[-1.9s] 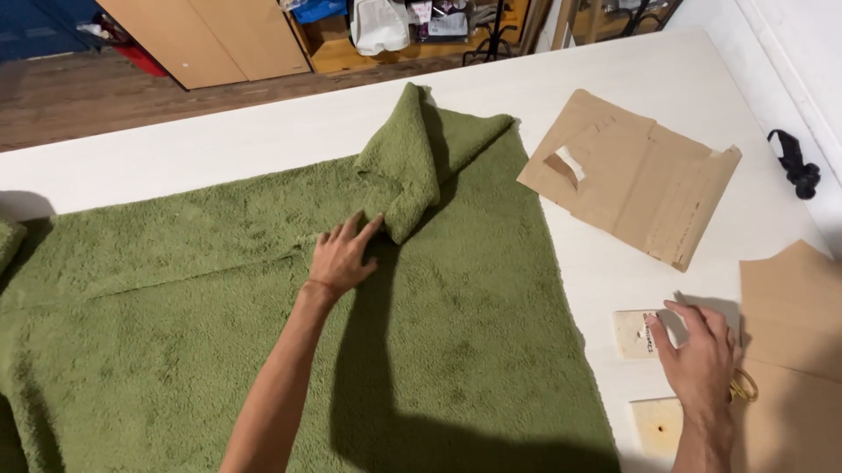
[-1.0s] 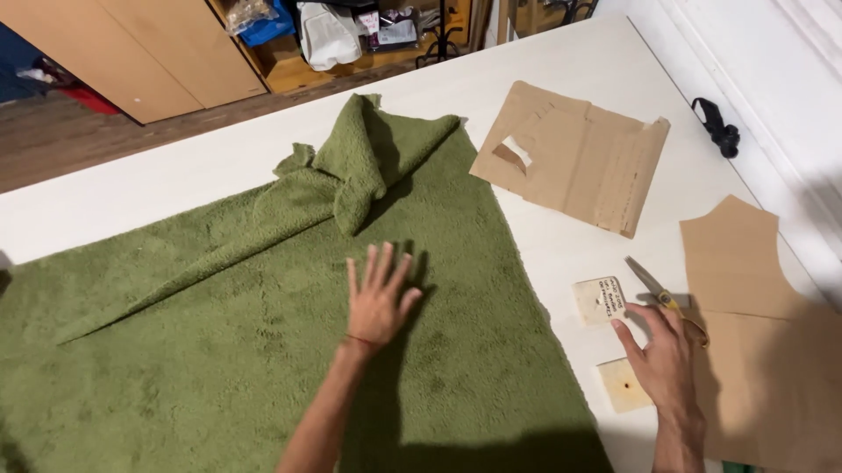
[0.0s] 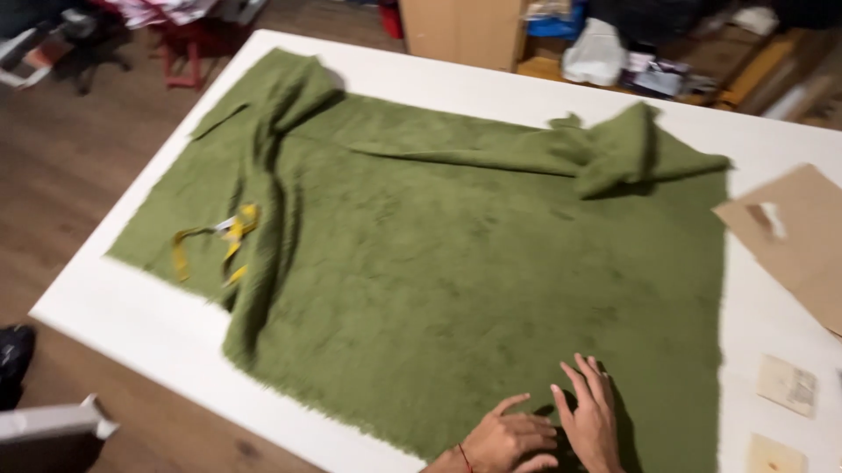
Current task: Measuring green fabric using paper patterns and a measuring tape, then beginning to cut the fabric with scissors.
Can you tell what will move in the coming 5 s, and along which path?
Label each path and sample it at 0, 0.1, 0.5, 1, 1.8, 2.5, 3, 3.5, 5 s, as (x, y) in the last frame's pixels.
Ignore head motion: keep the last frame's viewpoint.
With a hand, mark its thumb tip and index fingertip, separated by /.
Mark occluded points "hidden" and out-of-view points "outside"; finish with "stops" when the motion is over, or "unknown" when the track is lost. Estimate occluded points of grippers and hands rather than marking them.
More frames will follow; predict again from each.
green fleece fabric: (441, 250) (441, 250) (441, 250) (438, 249) (421, 244) (404, 255) (391, 252) (392, 219) (392, 219)
yellow and white measuring tape: (230, 236) (230, 236) (230, 236) (230, 236) (227, 263) (398, 335) (536, 393) (482, 375) outside
left hand: (547, 460)/(549, 447) (515, 440)/(513, 425) (258, 293)/(252, 282) (154, 249)/(147, 235) (100, 273)/(89, 257) (192, 220)/(181, 197) (194, 237)/(181, 212) (217, 283)/(216, 262) outside
right hand: (556, 387)/(566, 364) (540, 386)/(552, 361) (452, 366)/(467, 344) (197, 287)/(201, 259) (266, 258)/(264, 248) unknown

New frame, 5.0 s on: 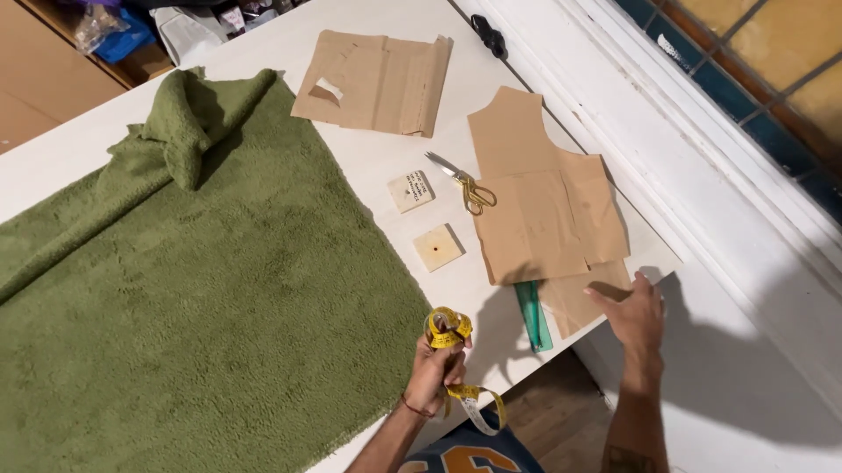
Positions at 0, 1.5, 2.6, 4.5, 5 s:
yellow and white measuring tape: (449, 335) (428, 339) (416, 339) hidden hidden
left hand: (462, 346)/(462, 341) (445, 345)/(450, 348) (440, 349)/(440, 341) outside outside
right hand: (589, 292)/(639, 272) (606, 288)/(625, 267) (629, 321)/(659, 295) unknown

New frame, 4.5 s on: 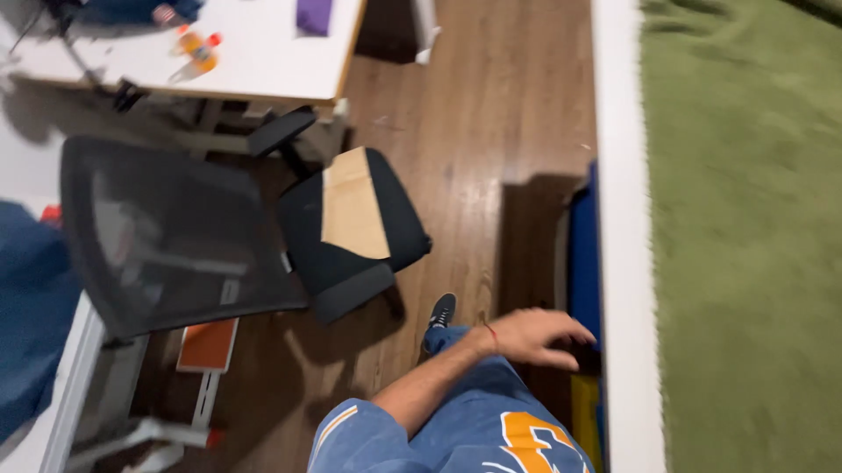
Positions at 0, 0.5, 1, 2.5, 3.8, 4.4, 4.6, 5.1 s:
long tapered paper sleeve pattern: (353, 206) (358, 195) (358, 198) outside outside outside outside outside
left hand: (576, 368)/(590, 341) (387, 242)/(368, 254) (388, 238)/(378, 256) (756, 459)/(751, 455) (695, 424)/(729, 415) (684, 420)/(724, 420) (703, 400)/(748, 397) (776, 293)/(795, 277)

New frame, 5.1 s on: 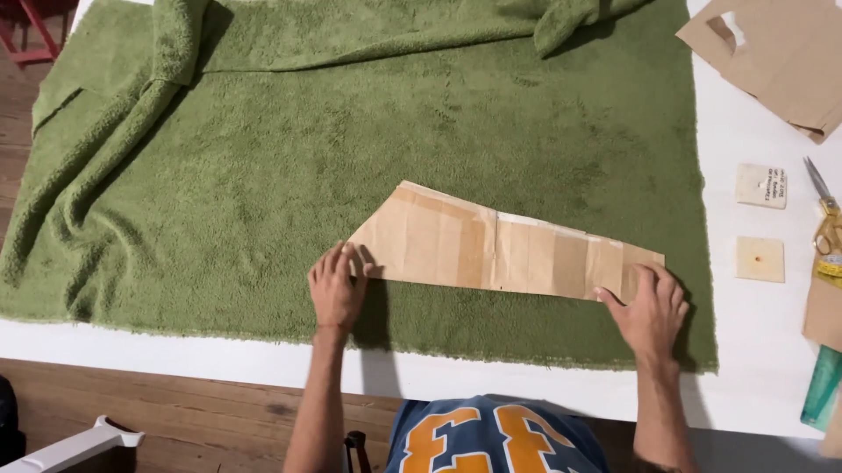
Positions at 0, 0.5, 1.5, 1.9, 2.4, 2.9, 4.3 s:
green fleece fabric: (355, 158) (355, 158) (355, 158) (355, 158) (355, 158) (371, 178) (376, 138)
long tapered paper sleeve pattern: (496, 251) (498, 252) (686, 248) (799, 264) (799, 246) stops
left hand: (367, 266)/(353, 252) (362, 273)/(341, 251) (553, 161)/(547, 162) (789, 96)/(794, 32) (383, 321)/(388, 294) (278, 325)/(278, 306) (279, 111)/(273, 114)
right hand: (599, 296)/(635, 274) (626, 288)/(692, 256) outside outside (707, 380)/(698, 336) (696, 352)/(703, 342) (713, 133)/(727, 137)

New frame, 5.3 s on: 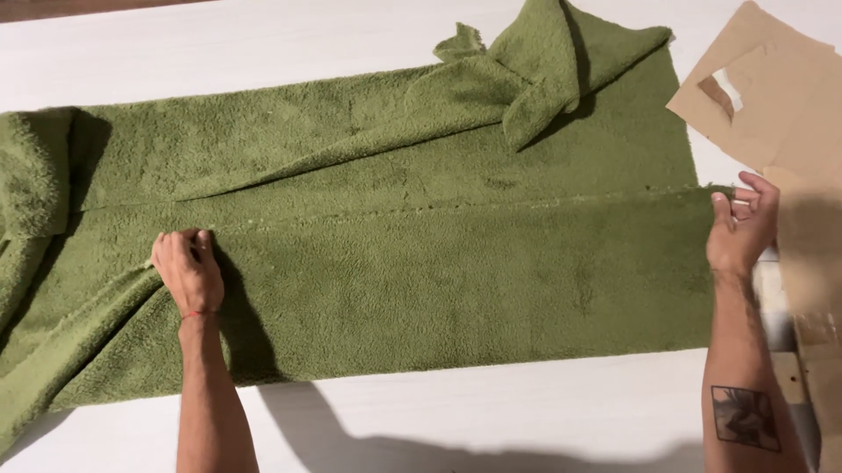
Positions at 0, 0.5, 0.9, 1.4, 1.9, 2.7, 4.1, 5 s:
green fleece fabric: (329, 230) (327, 223) (329, 218) (312, 230) (312, 230) (305, 221) (315, 216) (306, 222)
left hand: (207, 235)/(199, 239) (223, 227)/(217, 227) (350, 249)/(333, 222) (534, 346)/(528, 291) (186, 277)/(170, 262) (56, 245)/(65, 243) (265, 223)/(245, 198) (273, 288)/(229, 254)
right hand: (716, 201)/(744, 182) (699, 195)/(714, 177) (646, 213)/(689, 189) (582, 252)/(614, 208) (673, 200)/(688, 168) (741, 178)/(746, 170) (622, 207)/(668, 167) (594, 268)/(636, 220)

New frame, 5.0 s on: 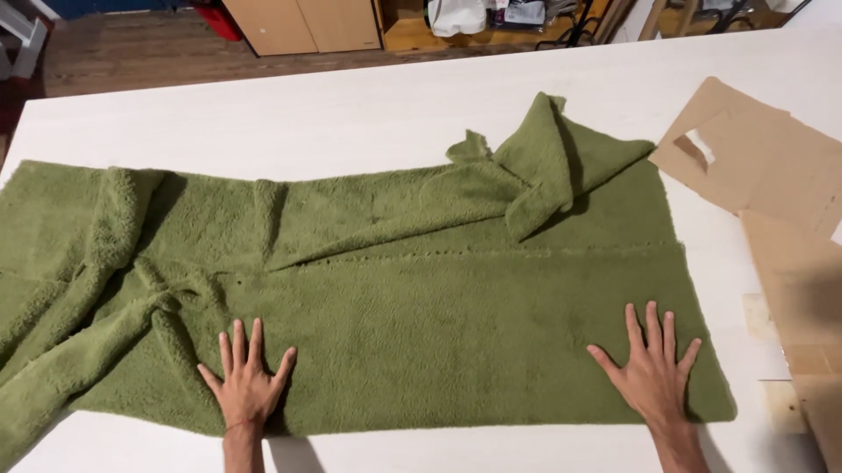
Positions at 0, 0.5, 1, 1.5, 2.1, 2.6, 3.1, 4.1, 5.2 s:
green fleece fabric: (329, 296) (330, 297) (330, 293) (331, 297) (331, 296) (345, 290) (351, 260) (355, 268) (341, 269)
left hand: (293, 354)/(257, 320) (450, 202)/(423, 176) (483, 261)/(487, 253) (483, 263)/(483, 255) (458, 263)/(444, 248) (286, 230)/(297, 223) (244, 140)/(246, 134) (330, 199)/(314, 182) (427, 337)/(415, 292)
right hand: (594, 352)/(633, 308) (521, 185)/(551, 146) (642, 242)/(655, 233) (648, 308)/(660, 282) (711, 271)/(723, 257) (714, 85)/(727, 70) (658, 40)/(699, 14) (576, 137)/(585, 127) (508, 326)/(515, 285)

